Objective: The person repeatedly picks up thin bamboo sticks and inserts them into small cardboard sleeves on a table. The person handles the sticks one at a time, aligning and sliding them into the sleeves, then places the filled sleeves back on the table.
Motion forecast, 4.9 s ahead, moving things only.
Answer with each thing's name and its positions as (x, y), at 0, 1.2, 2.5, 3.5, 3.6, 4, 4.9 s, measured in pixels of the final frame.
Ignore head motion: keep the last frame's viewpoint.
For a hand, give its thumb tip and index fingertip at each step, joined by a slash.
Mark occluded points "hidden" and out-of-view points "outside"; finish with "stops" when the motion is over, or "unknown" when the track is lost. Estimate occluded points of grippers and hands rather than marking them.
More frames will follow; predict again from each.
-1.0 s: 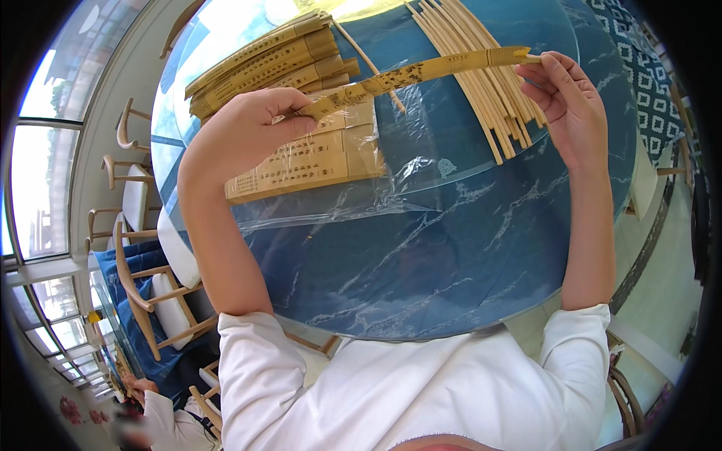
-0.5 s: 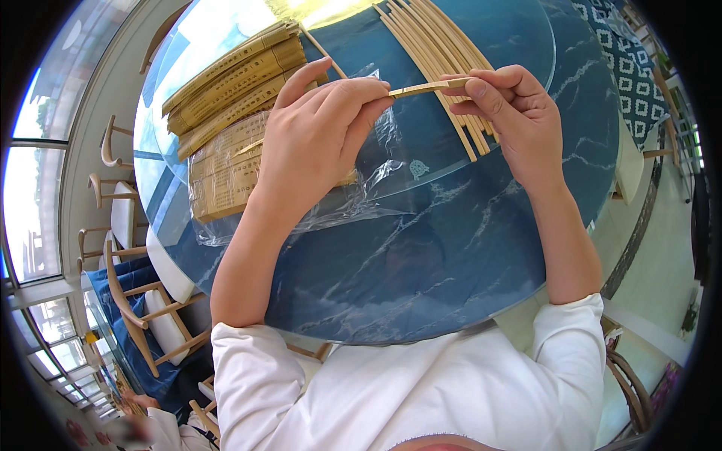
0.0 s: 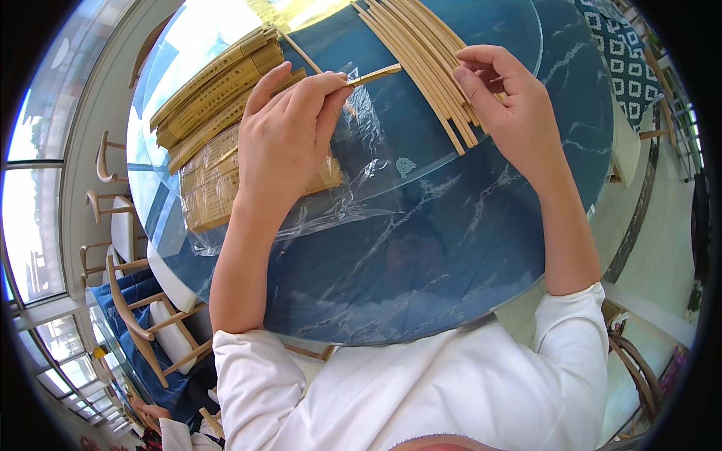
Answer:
printed brown paper sleeve: (352, 82) (345, 91) (351, 89) (373, 100) (373, 101) (378, 106) (369, 101)
thin bamboo stick: hidden (489, 39) (406, 70) (419, 87) (420, 89) hidden hidden
left hand: (349, 92)/(341, 86) (331, 89)/(325, 91) (340, 91)/(334, 89) (363, 105)/(356, 102) (362, 106)/(356, 103) (364, 109)/(363, 103) (357, 104)/(354, 101)
right hand: (455, 82)/(455, 70) (611, 40)/(593, 40) (481, 48)/(468, 52) (432, 93)/(429, 97) (433, 93)/(429, 98) (422, 107)/(417, 108) (427, 96)/(409, 96)

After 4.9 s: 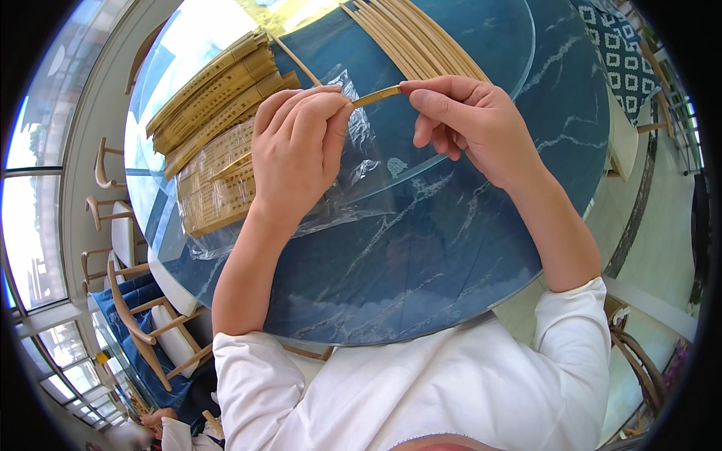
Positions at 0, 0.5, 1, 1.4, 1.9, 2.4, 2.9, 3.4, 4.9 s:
printed brown paper sleeve: (359, 103) (377, 111) (317, 120) (244, 109) (218, 115) (209, 122) stops
clear plastic bag of paper sleeves: (238, 184) (238, 184) (238, 184) (238, 184) (238, 184) (216, 201) (221, 193) stops
left hand: (348, 106)/(343, 103) (368, 116)/(365, 108) (299, 134)/(307, 110) (237, 127)/(236, 100) (210, 126)/(205, 117) (249, 136)/(245, 124) stops
right hand: (416, 96)/(399, 96) (409, 115)/(400, 97) (407, 113)/(404, 99) (395, 116)/(391, 104) (373, 132)/(366, 120) (327, 133)/(322, 111) (319, 129)/(322, 121) (318, 130)/(321, 120) (323, 124)/(325, 117)

